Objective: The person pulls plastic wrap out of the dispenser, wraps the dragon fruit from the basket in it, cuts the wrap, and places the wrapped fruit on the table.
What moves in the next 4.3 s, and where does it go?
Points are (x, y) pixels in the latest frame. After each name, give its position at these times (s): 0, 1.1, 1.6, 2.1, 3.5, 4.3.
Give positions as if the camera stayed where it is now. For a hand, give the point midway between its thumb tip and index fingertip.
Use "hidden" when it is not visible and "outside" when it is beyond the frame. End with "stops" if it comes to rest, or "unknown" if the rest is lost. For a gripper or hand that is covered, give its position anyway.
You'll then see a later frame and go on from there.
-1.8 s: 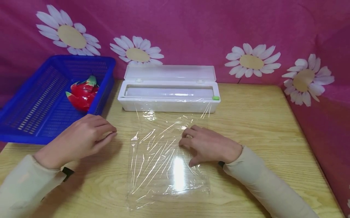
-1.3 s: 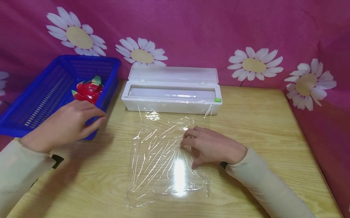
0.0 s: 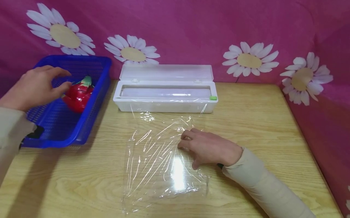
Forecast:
red dragon fruit with green tips: (78, 96) (78, 96) (81, 96) (81, 96) (75, 100) (68, 101)
left hand: (75, 81) (90, 84) (94, 85) (95, 87) (90, 94) (82, 96)

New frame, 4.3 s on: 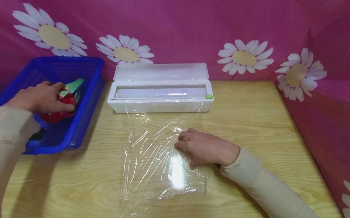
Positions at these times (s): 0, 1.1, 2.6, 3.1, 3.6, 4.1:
red dragon fruit with green tips: (60, 104) (39, 94) (70, 98) (87, 105) (104, 111) (121, 120)
left hand: (75, 98) (55, 89) (85, 94) (101, 101) (117, 109) (134, 116)

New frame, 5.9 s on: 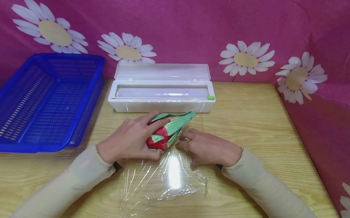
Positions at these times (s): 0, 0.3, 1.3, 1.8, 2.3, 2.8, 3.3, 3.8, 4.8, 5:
red dragon fruit with green tips: (160, 134) (162, 134) (164, 132) (166, 133) (168, 134) stops
left hand: (168, 134) (170, 134) (174, 131) (176, 136) (178, 138) (178, 139) (178, 140) stops
right hand: (186, 156) (185, 155) (185, 156) (185, 155) (188, 156) (189, 158) (189, 160) (182, 168) (181, 166) (180, 165)

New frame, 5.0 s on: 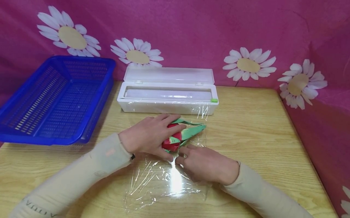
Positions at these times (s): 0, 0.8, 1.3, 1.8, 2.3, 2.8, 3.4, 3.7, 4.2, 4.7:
left hand: (182, 142) (173, 136) (160, 139) (154, 162) (154, 185) (147, 196) (144, 202) (143, 204) (140, 197) (142, 189)
right hand: (184, 164) (186, 166) (184, 165) (188, 168) (189, 176) (194, 185) (195, 193) (195, 196) (194, 189) (193, 182)

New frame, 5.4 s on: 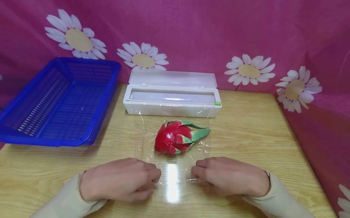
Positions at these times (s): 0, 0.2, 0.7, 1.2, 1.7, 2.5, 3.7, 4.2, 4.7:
clear plastic wrap sheet: (173, 151) (173, 150) (174, 145) (174, 143) (173, 141) (173, 139) stops
left hand: (153, 184) (153, 183) (155, 167) (157, 160) (155, 155) (151, 145) (149, 134) (150, 131) (150, 129)
right hand: (200, 179) (203, 176) (208, 168) (209, 161) (210, 158) (212, 148) (208, 132) (205, 128) (206, 125)

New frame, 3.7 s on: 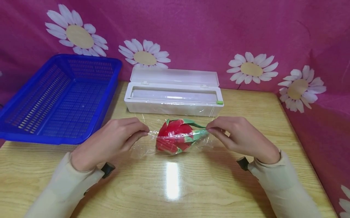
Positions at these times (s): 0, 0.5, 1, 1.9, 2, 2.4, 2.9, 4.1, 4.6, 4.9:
left hand: (150, 132) (152, 129) (151, 128) (150, 126) (150, 126) (151, 127) (154, 128) (160, 131) stops
right hand: (210, 132) (207, 127) (208, 124) (207, 120) (206, 120) (204, 121) (202, 123) (198, 124) stops

